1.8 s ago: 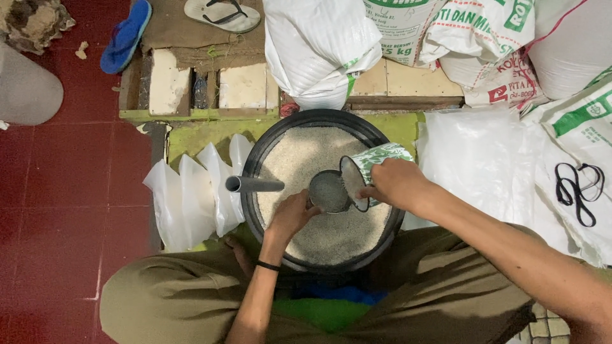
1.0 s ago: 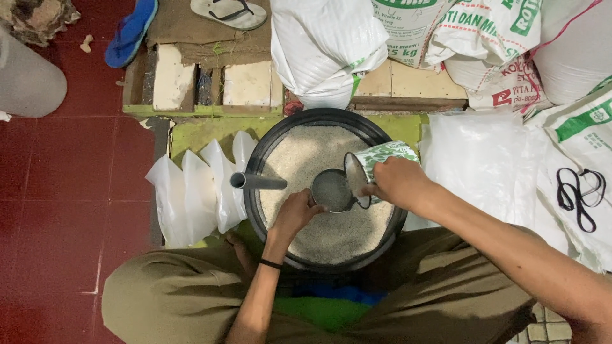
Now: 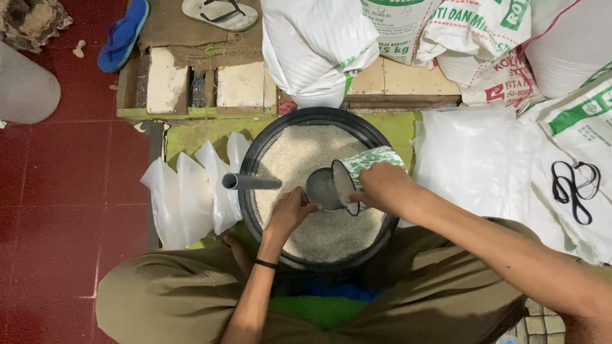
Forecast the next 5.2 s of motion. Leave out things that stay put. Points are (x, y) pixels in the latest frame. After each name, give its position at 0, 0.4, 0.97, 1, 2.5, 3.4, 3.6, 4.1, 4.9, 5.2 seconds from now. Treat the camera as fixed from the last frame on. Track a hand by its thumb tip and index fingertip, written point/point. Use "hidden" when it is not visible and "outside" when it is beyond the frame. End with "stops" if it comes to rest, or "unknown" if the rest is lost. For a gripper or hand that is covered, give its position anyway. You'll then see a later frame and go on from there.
green and white patterned enamel mug: (368, 175) (362, 172) (358, 171) (357, 171) (359, 171) (362, 168) (366, 165) (361, 164) (354, 168) (355, 167)
left hand: (319, 209)/(306, 205) (318, 207)/(307, 205) (318, 207)/(307, 205) (318, 207)/(307, 205) (318, 206)/(307, 202) (317, 205)/(306, 201) (318, 206)/(306, 202) (317, 205)/(302, 180) stops
right hand: (349, 199)/(373, 192) (341, 196)/(369, 196) (341, 196)/(369, 192) (342, 198)/(368, 192) (338, 195)/(367, 189) (345, 186)/(373, 187) (347, 185)/(374, 185) (344, 190)/(369, 183) (339, 196)/(367, 188) (339, 192)/(367, 189)

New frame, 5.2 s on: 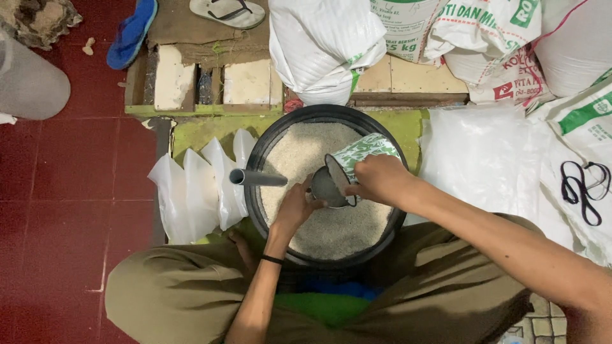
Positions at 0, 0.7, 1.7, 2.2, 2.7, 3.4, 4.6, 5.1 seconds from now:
green and white patterned enamel mug: (362, 165) (356, 167) (355, 170) (366, 168) (363, 174) (367, 172) (366, 176) (369, 177)

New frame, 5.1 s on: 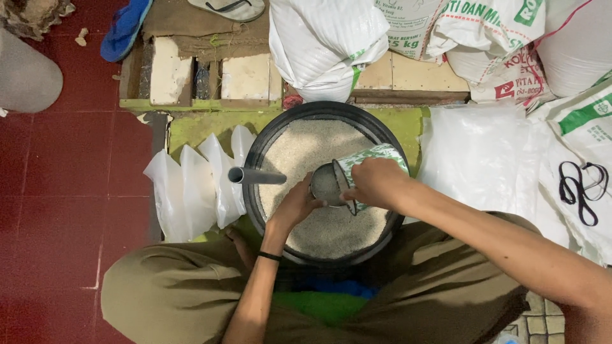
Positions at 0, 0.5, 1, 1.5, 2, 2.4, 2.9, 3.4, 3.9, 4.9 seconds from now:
green and white patterned enamel mug: (370, 175) (371, 176) (379, 173) (381, 171) (374, 167) (369, 163) (375, 164) (376, 165) (379, 164) (374, 163)
right hand: (343, 198)/(372, 194) (343, 200)/(370, 190) (354, 199)/(376, 187) (357, 192)/(379, 180) (349, 194)/(374, 184) (351, 188)/(373, 186) (353, 191)/(375, 187) (354, 186)/(379, 181) (367, 190)/(381, 181) (367, 191)/(383, 179)

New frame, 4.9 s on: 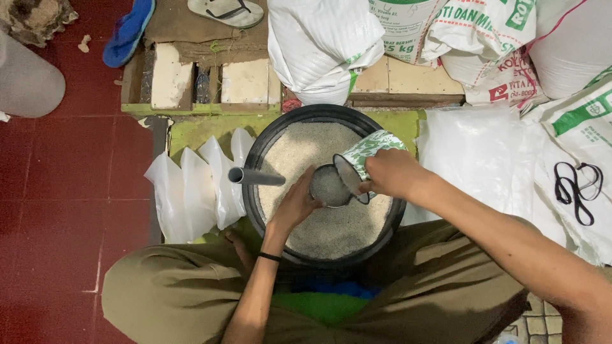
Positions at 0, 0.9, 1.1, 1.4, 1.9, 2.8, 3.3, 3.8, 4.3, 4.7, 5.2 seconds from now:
right hand: (364, 190)/(380, 178) (355, 196)/(377, 186) (352, 202)/(375, 190) (344, 203)/(367, 194) (341, 192)/(366, 188) (343, 191)/(363, 182) (339, 189)/(364, 182) (343, 184)/(366, 175) (349, 187)/(372, 183) (350, 189)/(371, 179) (355, 193)/(375, 183)

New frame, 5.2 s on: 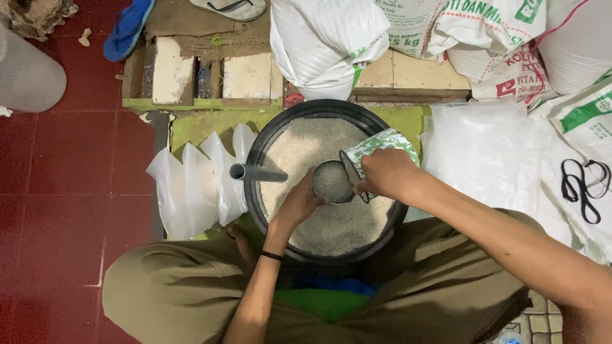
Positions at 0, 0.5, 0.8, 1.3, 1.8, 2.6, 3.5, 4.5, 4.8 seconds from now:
green and white patterned enamel mug: (380, 162) (372, 166) (370, 162) (368, 166) (377, 166) (368, 171) (359, 172) (359, 165) (361, 162)
right hand: (357, 189)/(378, 179) (355, 194)/(374, 181) (356, 196)/(377, 181) (358, 194)/(379, 181) (361, 196)/(381, 185) (344, 197)/(370, 187) (341, 203)/(365, 194) (340, 193)/(368, 188) (344, 189)/(365, 186)

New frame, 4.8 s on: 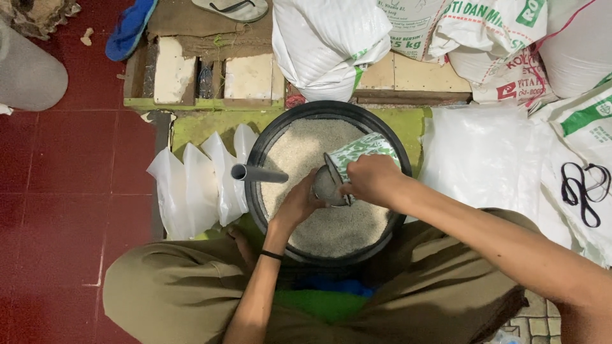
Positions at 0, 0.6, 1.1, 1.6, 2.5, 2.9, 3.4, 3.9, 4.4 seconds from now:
green and white patterned enamel mug: (361, 164) (359, 166) (369, 161) (363, 165) (381, 167) (377, 172) (370, 176) (372, 175) (361, 176)
right hand: (344, 191)/(366, 188) (339, 183)/(366, 185) (343, 182)/(368, 181) (341, 182)/(371, 181) (357, 191)/(385, 187) (355, 203)/(381, 190) (353, 198)/(379, 189) (349, 196)/(376, 192) (342, 199)/(367, 192)

